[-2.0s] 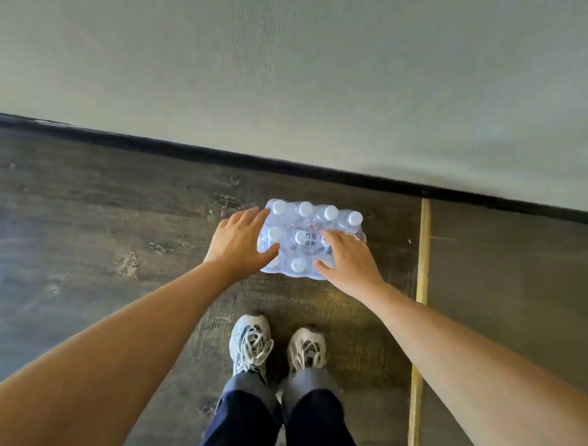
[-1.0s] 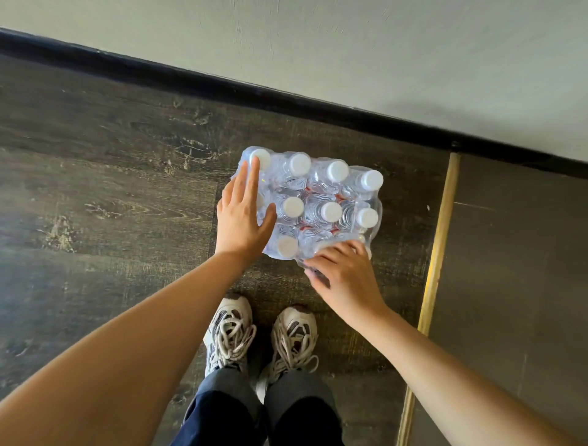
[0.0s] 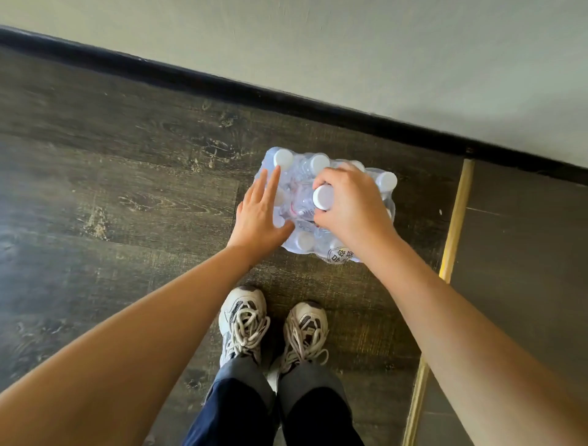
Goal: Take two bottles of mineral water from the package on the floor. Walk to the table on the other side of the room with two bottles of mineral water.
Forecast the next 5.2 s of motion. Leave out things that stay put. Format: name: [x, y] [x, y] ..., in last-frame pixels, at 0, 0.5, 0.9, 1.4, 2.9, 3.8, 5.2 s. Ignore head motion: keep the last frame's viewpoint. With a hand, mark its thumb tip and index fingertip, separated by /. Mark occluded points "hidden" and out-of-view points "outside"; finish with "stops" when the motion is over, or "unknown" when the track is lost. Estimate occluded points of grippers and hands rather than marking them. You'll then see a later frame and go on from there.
clear water bottle with white cap: [307, 200] [281, 187] [280, 184] [280, 188] [281, 190] [211, 113] hidden
clear water bottle with white cap: hidden hidden [332, 210] [345, 208] [425, 191] [405, 142] hidden
left hand: [291, 218]/[277, 164] [312, 210]/[278, 165] [311, 203]/[276, 165] [311, 206]/[274, 169] [312, 210]/[277, 170] [278, 158]/[220, 116] unknown
right hand: [316, 205]/[314, 186] [282, 193]/[279, 162] [339, 206]/[348, 181] [357, 215]/[363, 199] [406, 201]/[460, 169] [372, 157]/[458, 71] unknown

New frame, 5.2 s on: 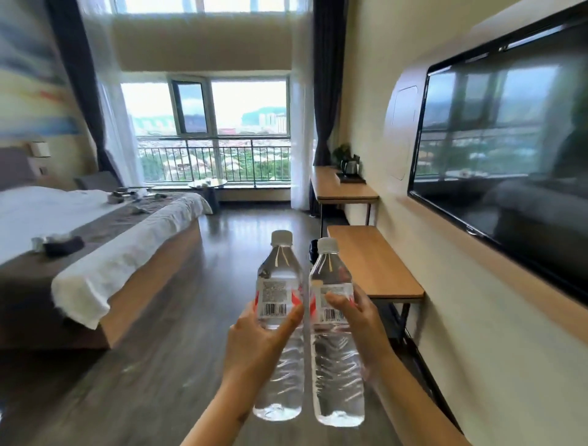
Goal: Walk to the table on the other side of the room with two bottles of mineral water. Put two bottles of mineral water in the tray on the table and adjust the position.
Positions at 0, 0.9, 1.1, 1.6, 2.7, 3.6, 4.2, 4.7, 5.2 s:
clear water bottle with white cap: [279, 326] [246, 173] [254, 160] [277, 152] [334, 151] [360, 169] [359, 167] stops
clear water bottle with white cap: [334, 333] [264, 173] [269, 162] [289, 155] [339, 154] [361, 170] [359, 168] stops
left hand: [305, 309]/[290, 301] [253, 164]/[247, 170] [260, 153]/[257, 156] [281, 148]/[279, 150] [335, 150]/[337, 151] [358, 170]/[362, 168] [357, 168]/[363, 165] [361, 161]/[363, 161] [359, 162]/[362, 161]
right hand: [326, 299]/[326, 276] [260, 164]/[261, 162] [265, 151]/[269, 153] [287, 148]/[288, 149] [341, 150]/[341, 150] [358, 170]/[365, 168] [359, 167]/[366, 164] [361, 162]/[364, 161] [361, 163]/[361, 161]

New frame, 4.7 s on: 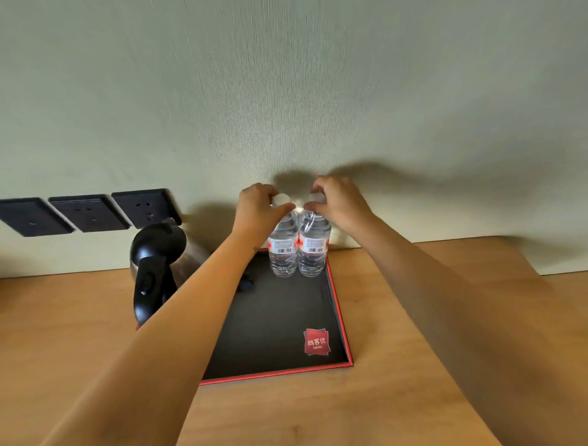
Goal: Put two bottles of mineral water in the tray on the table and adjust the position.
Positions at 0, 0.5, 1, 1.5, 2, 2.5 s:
left hand: [293, 203]/[279, 197] [267, 215]/[287, 200] [284, 208]/[277, 196] stops
right hand: [305, 206]/[312, 193] [320, 211]/[301, 205] [305, 206]/[308, 192] [303, 213]/[308, 198] [310, 219]/[309, 207] [311, 219]/[309, 204]

